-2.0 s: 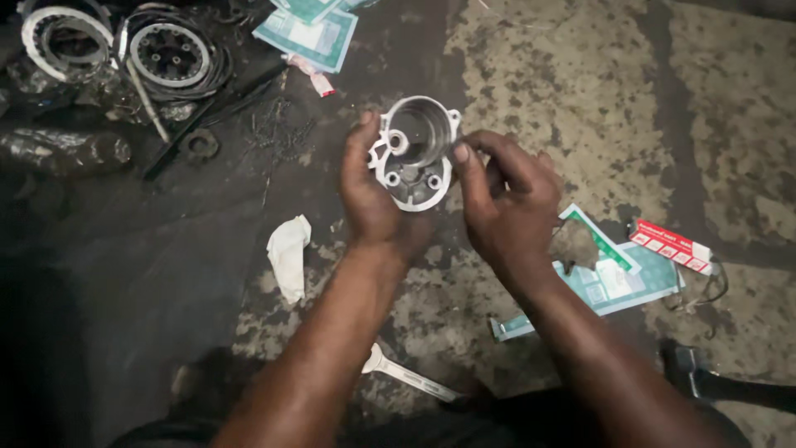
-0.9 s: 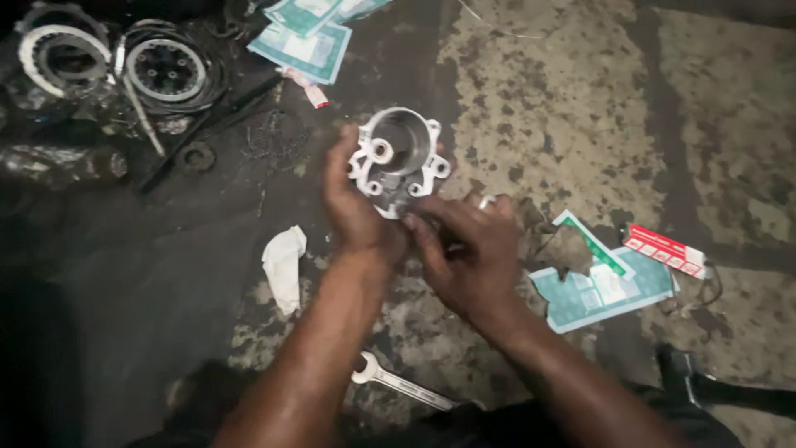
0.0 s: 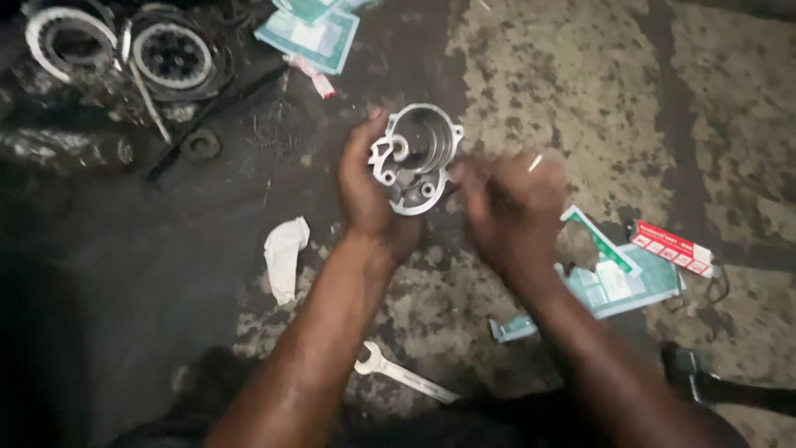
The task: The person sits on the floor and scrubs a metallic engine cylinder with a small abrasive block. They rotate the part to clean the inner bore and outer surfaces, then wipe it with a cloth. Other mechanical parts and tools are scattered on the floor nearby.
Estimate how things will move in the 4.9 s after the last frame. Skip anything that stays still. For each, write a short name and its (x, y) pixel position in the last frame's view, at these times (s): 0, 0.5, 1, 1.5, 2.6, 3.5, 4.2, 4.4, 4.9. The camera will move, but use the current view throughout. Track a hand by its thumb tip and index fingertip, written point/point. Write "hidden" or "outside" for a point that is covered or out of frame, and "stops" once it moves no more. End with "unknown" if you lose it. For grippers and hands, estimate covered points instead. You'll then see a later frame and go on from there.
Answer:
silver metal engine housing: (417, 158) (412, 157) (410, 154) (406, 149) (408, 145) (463, 152) (441, 158) (477, 170) (419, 151)
small dark abrasive block: (451, 178) (444, 184) (432, 199) (410, 201) (443, 172) (455, 156) (430, 181) (463, 165) (446, 178)
left hand: (373, 116)/(404, 113) (366, 104)/(401, 102) (363, 111)/(390, 108) (358, 114)/(395, 111) (347, 106)/(386, 94) (424, 138)/(427, 113) (400, 120)/(431, 120) (444, 141)/(439, 124) (368, 111)/(432, 113)
right hand: (444, 186)/(447, 181) (433, 189)/(439, 191) (434, 202)/(428, 191) (428, 191)/(428, 191) (447, 180)/(452, 163) (454, 166)/(463, 160) (432, 195)/(436, 175) (458, 165)/(466, 161) (447, 193)/(441, 168)

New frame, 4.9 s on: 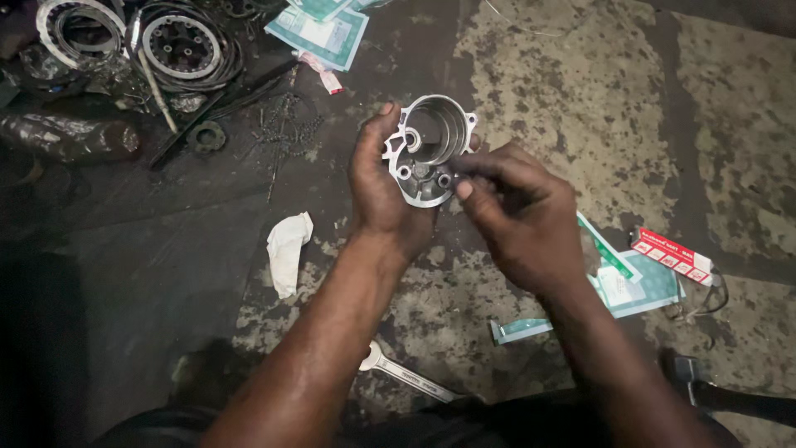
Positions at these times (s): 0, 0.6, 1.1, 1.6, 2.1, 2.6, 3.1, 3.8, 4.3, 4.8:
silver metal engine housing: (430, 149) (444, 155) (450, 156) (443, 154) (454, 160) (453, 156) (428, 146) (441, 149) (441, 159) (431, 160)
small dark abrasive block: (456, 177) (452, 179) (451, 174) (447, 175) (452, 176) (453, 177) (438, 183) (440, 180) (481, 152) (474, 152)
left hand: (382, 108)/(444, 112) (396, 121)/(424, 98) (399, 127)/(418, 101) (394, 124)/(417, 102) (405, 125)/(444, 109) (407, 127)/(422, 98) (370, 117)/(416, 102) (381, 114)/(417, 105) (386, 117)/(422, 109) (378, 123)/(417, 114)
right hand: (457, 191)/(452, 167) (459, 184)/(478, 150) (455, 178)/(472, 147) (452, 178)/(471, 175) (459, 175)/(479, 178) (457, 178)/(476, 174) (458, 185)/(462, 170) (440, 191)/(449, 187) (473, 169)/(482, 178) (469, 172)/(484, 184)

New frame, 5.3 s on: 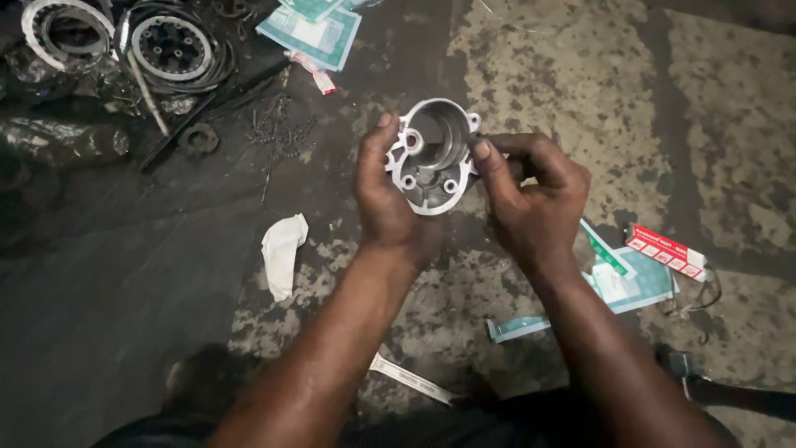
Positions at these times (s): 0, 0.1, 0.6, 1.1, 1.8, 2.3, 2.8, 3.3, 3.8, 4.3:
silver metal engine housing: (433, 156) (427, 155) (415, 148) (422, 153) (416, 164) stops
small dark abrasive block: (474, 146) (437, 195) (418, 201) (424, 198) (437, 196) (422, 201) (417, 204) (420, 200) (415, 195) (414, 194)
left hand: (379, 118)/(421, 111) (372, 118)/(412, 110) (365, 117)/(419, 110) (375, 129)/(423, 121) (366, 132)/(419, 123) (370, 131)/(418, 128) (369, 140)/(424, 134) (364, 138)/(406, 131) (364, 136)/(422, 131) (371, 137)/(413, 133)
right hand: (466, 162)/(473, 165) (440, 187)/(449, 185) (433, 188)/(453, 204) (441, 188)/(463, 197) (436, 192)/(448, 195) (431, 195)/(448, 200) (428, 201)/(440, 203) (429, 197)/(442, 194) (419, 190)/(441, 205) (428, 181)/(446, 195)

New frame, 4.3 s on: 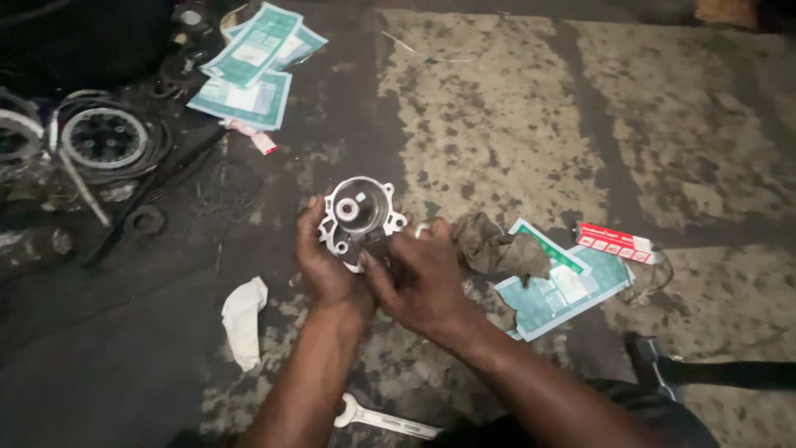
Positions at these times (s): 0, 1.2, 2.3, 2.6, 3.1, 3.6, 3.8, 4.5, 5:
silver metal engine housing: (358, 220) (358, 215) (356, 216) (356, 220) (357, 218) (321, 207) (335, 211) (396, 229) (340, 211)
small dark abrasive block: (358, 253) (387, 246) (395, 220) (392, 201) (393, 214) (414, 303) (414, 303) hidden hidden
dirty brown cloth rag: (498, 248) (498, 248) (498, 248) (498, 248) (498, 248) (474, 244) (482, 224) (433, 189) (386, 203)
left hand: (311, 203)/(352, 192) (304, 197)/(354, 177) (300, 201)/(338, 181) (298, 198)/(335, 178) (303, 199)/(326, 181) (244, 197)/(309, 163) (269, 197)/(324, 170) (345, 202)/(388, 192) (288, 200)/(334, 175)
right hand: (371, 236)/(391, 246) (381, 249)/(394, 243) (392, 217)/(406, 227) (391, 219)/(408, 235) (382, 231)/(403, 241) (458, 260)/(475, 233) (492, 192)/(492, 190) (440, 191)/(445, 180) (406, 226)/(412, 182)

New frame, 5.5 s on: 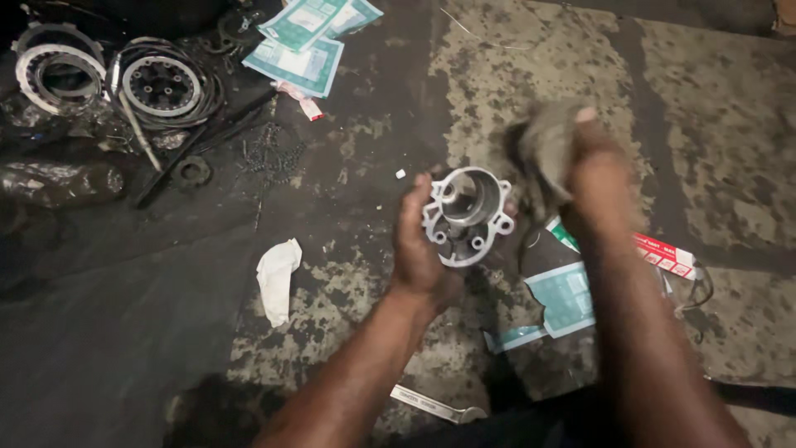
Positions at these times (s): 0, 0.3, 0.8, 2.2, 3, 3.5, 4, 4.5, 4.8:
silver metal engine housing: (468, 215) (427, 219) (416, 171) (373, 150) (393, 170) (393, 175) (397, 174) (396, 175) (401, 179)
small dark abrasive block: hidden hidden hidden hidden (493, 187) (431, 203) (423, 208) (427, 203) (422, 200)
dirty brown cloth rag: (547, 162) (444, 200) (382, 175) hidden (453, 281) stops
left hand: (422, 176)/(477, 177) (403, 176)/(445, 162) (347, 187)/(394, 179) (402, 174)/(390, 118) (322, 142)/(392, 123) (330, 150)/(391, 134) (338, 151)/(408, 135) (349, 166)/(402, 139) (347, 174)/(399, 143)
right hand: (591, 105)/(547, 102) (456, 190)/(470, 180) (403, 237)/(370, 212) (457, 275)/(462, 264) (485, 204)/(483, 194) (444, 201)/(444, 192) (434, 204)/(439, 199) (440, 197)/(447, 191) (425, 209)/(427, 195)

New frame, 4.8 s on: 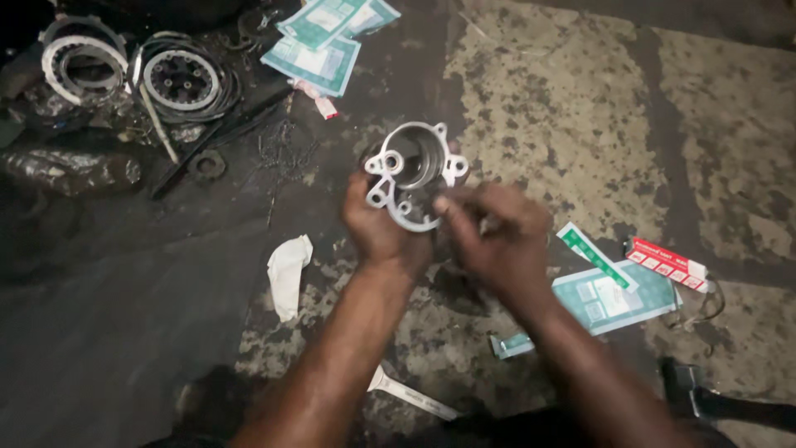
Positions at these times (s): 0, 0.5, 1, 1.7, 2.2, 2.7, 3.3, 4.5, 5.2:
silver metal engine housing: (415, 175) (410, 172) (407, 168) (441, 182) (421, 173) (417, 165) (419, 173) (436, 190) (422, 176)
small dark abrasive block: (438, 197) (454, 183) (450, 180) (476, 166) (467, 167) (482, 168) (463, 186) (475, 163) (466, 187)
left hand: (362, 169)/(415, 139) (363, 163)/(410, 130) (354, 157)/(397, 125) (398, 154)/(440, 147) (375, 143)/(416, 141) (362, 130)/(401, 127) (373, 143)/(422, 136) (390, 150)/(422, 150) (383, 143)/(418, 145)
right hand: (440, 206)/(442, 192) (448, 197)/(451, 194) (448, 192)/(454, 188) (477, 166)/(484, 160) (470, 175)/(477, 173) (483, 165)/(484, 168) (466, 184)/(467, 180) (475, 172)/(474, 171) (471, 189)/(477, 187)

